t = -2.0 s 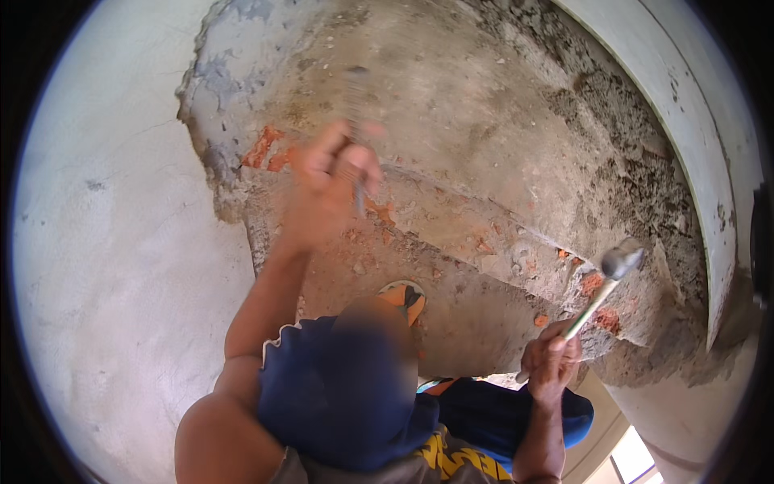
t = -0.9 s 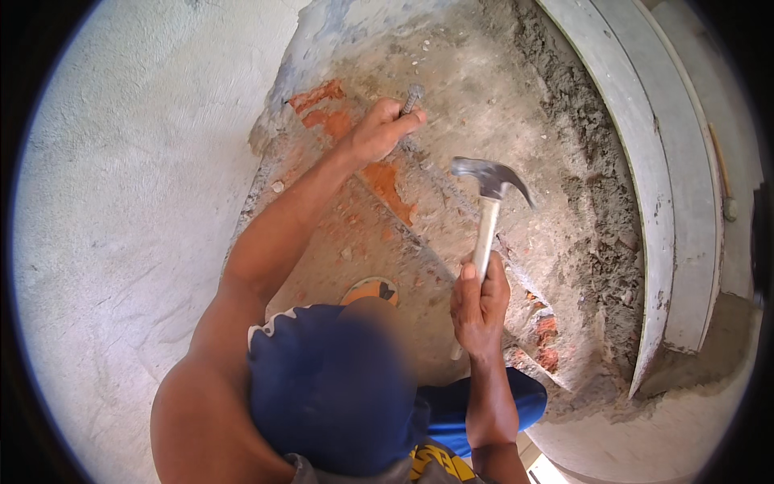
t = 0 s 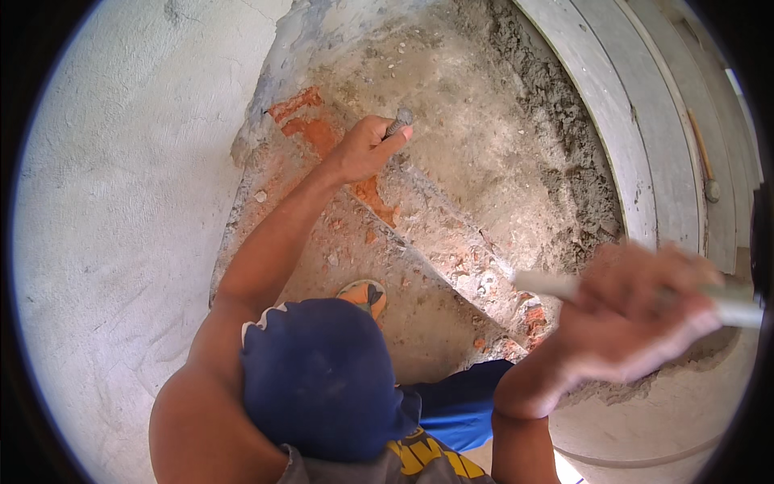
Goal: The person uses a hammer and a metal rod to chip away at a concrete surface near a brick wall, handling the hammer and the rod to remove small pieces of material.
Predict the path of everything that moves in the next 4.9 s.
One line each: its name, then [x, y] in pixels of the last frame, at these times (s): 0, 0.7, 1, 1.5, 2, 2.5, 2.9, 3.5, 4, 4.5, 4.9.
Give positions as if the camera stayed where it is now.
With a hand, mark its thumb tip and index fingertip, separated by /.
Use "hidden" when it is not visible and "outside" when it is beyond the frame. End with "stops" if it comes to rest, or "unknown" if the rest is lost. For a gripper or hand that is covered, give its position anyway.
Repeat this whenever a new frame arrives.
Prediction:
claw hammer with a pale handle: [714, 306] [467, 159] [629, 278] [645, 277] [653, 271] [598, 241] [619, 294] [591, 305] [508, 240] [582, 228] [476, 103]
metal chisel rod: [398, 125] [395, 128] [404, 122] [411, 119] [412, 117] [415, 122] [408, 120] [398, 124] [362, 123] [347, 90] [366, 82]
left hand: [410, 133]/[382, 150] [411, 131]/[381, 146] [418, 134]/[386, 147] [419, 135]/[388, 142] [421, 134]/[388, 143] [421, 139]/[387, 146] [418, 137]/[385, 144] [411, 135]/[381, 146] [382, 129]/[355, 149] [366, 91]/[354, 112] [381, 97]/[359, 116]
right hand: [620, 249]/[587, 238] [468, 195]/[469, 206] [706, 280]/[683, 253] [723, 298]/[690, 301] [724, 298]/[703, 291] [539, 227]/[528, 229] [718, 279]/[684, 304] [712, 317]/[669, 310] [491, 276]/[465, 293] [557, 263]/[517, 265] [461, 148]/[456, 164]

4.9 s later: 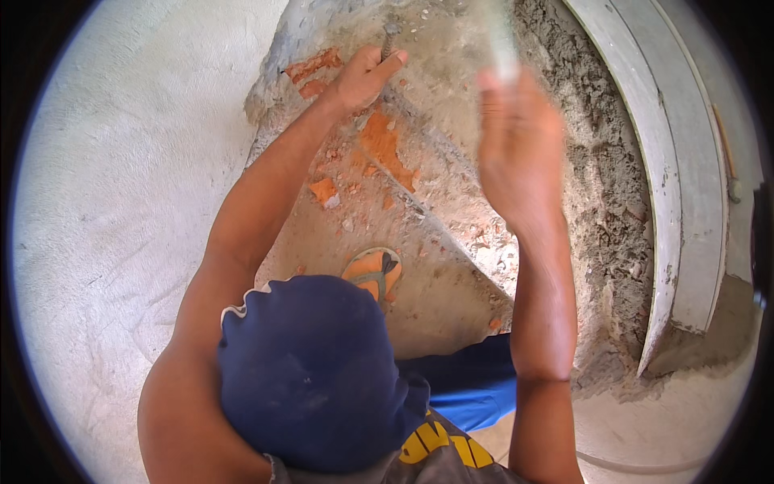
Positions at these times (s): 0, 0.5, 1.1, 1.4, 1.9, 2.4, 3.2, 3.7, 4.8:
claw hammer with a pale handle: [502, 51] [480, 51] [556, 14] [460, 68] [454, 67] [460, 72] [720, 150] [732, 151] [511, 199]
metal chisel rod: [388, 44] [394, 41] [386, 54] [395, 55] [404, 57] [397, 55] [392, 56] [394, 56] [300, 74]
left hand: [403, 58]/[380, 77] [404, 59]/[382, 76] [404, 63]/[376, 81] [412, 66]/[390, 82] [419, 67]/[394, 86] [413, 68]/[396, 88] [411, 65]/[387, 82] [413, 66]/[389, 85] [336, 66]/[319, 95]
right hand: [487, 94]/[481, 116] [499, 75]/[491, 91] [535, 48]/[526, 74] [461, 99]/[463, 122] [473, 99]/[479, 110] [464, 105]/[469, 135] [718, 108]/[684, 115] [649, 86]/[595, 87] [500, 234]/[482, 253]

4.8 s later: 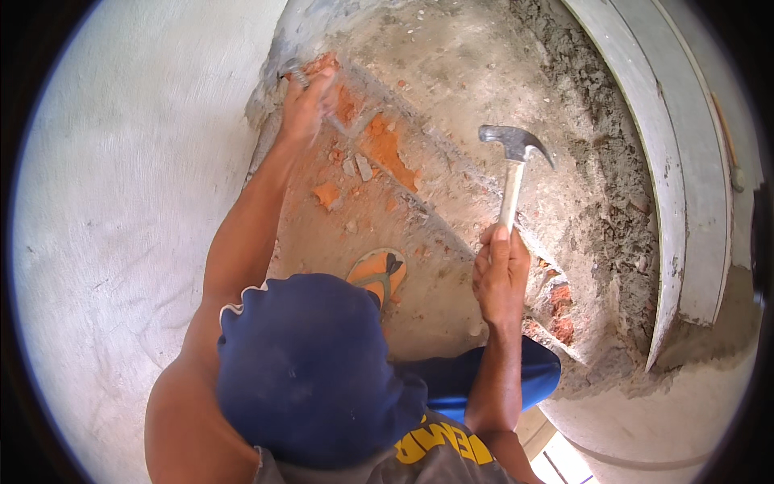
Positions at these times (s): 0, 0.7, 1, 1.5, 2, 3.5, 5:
claw hammer with a pale handle: [512, 194] [434, 132] [596, 212] [601, 228] [552, 211] [549, 202] [677, 280]
metal chisel rod: [298, 77] [371, 98] [384, 101] [394, 100] [393, 102] [378, 98] [383, 99]
left hand: [333, 68]/[317, 98] [395, 95]/[369, 110] [408, 109]/[374, 121] [413, 111]/[377, 119] [411, 111]/[381, 120] [395, 103]/[368, 117] [406, 121]/[373, 128]
right hand: [502, 229]/[485, 249] [442, 177]/[443, 183] [527, 211]/[500, 211] [507, 216]/[491, 217] [474, 192]/[465, 202] [498, 179]/[502, 174] [654, 263]/[589, 243]

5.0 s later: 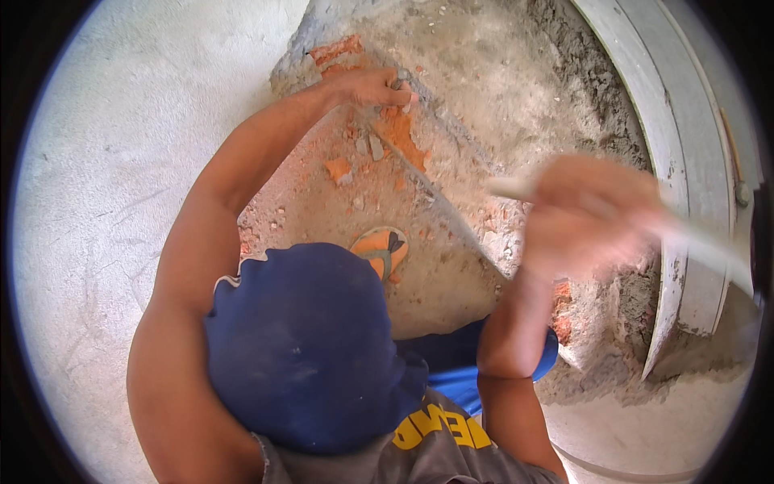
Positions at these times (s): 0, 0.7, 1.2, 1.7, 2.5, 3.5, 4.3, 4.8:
claw hammer with a pale handle: [677, 232] [459, 122] [448, 113] [439, 110] [533, 159] [499, 183] [590, 253] [606, 261]
metal chisel rod: [399, 81] [397, 81] [390, 78] [382, 79] [381, 91] [370, 73] [428, 97] [423, 93]
left hand: [419, 103]/[388, 109] [418, 88]/[394, 101] [415, 85]/[394, 89] [414, 84]/[393, 88] [403, 85]/[383, 108] [396, 71]/[373, 90] [440, 112]/[417, 104] [435, 108]/[419, 98]
right hand: [652, 211]/[588, 200] [464, 151]/[468, 165] [462, 133]/[464, 152] [468, 132]/[477, 155] [514, 179]/[505, 204] [484, 206]/[475, 229] [529, 229]/[506, 228] [550, 222]/[522, 226]

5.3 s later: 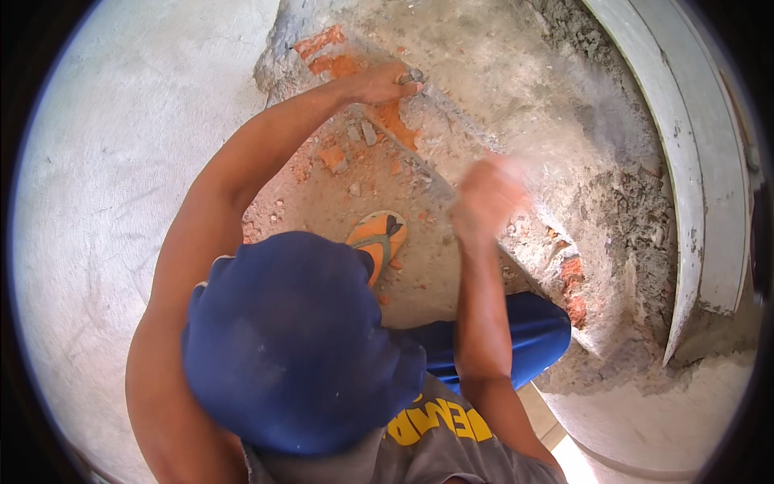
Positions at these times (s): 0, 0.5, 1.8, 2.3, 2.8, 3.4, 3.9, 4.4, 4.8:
claw hammer with a pale handle: [532, 172] [462, 128] [581, 159] [534, 119] [534, 93] [684, 200] [701, 206] [720, 237] [723, 149]
metal chisel rod: [410, 77] [413, 76] [296, 76] [372, 70] [401, 67] [387, 64] [387, 67] [394, 69] [394, 67]
left hand: [425, 90]/[410, 81] [428, 92]/[412, 84] [315, 67]/[313, 92] [401, 66]/[385, 88] [421, 80]/[406, 76] [412, 76]/[382, 89] [411, 73]/[382, 87] [415, 76]/[394, 75] [410, 74]/[393, 80]
right hand: [487, 159]/[476, 175] [474, 158]/[462, 172] [561, 174]/[529, 196] [524, 162]/[494, 189] [509, 135]/[487, 162] [632, 144]/[568, 153] [621, 132]/[574, 133] [632, 149]/[578, 154] [669, 121]/[602, 127]

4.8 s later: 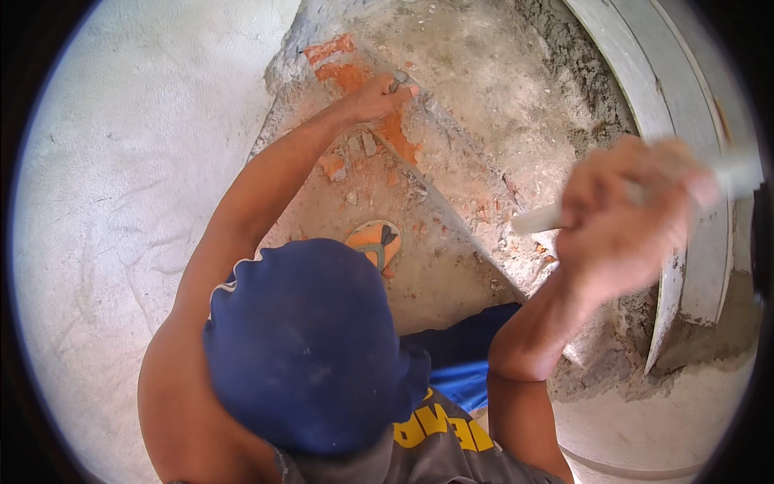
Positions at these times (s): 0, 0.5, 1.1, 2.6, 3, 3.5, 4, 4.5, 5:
claw hammer with a pale handle: [701, 181] [616, 102] [576, 69] [457, 101] [677, 208] [687, 209] [614, 179] [553, 155] [455, 117]
metal chisel rod: [398, 81] [356, 81] [368, 81] [382, 86] [377, 85] [384, 85] [383, 87] [391, 88] [391, 89]
left hand: [414, 89]/[395, 93] [379, 78]/[372, 95] [388, 81]/[376, 98] [401, 90]/[393, 90] [400, 88]/[390, 95] [400, 91]/[385, 99] [399, 92]/[385, 101] [407, 97]/[397, 94] [409, 96]/[401, 89]
right hand: [657, 158]/[600, 160] [553, 129]/[507, 151] [468, 78]/[448, 105] [461, 127]/[455, 147] [616, 174]/[556, 146] [602, 146]/[559, 151] [554, 160]/[506, 167] [519, 158]/[492, 174] [460, 147]/[456, 160]

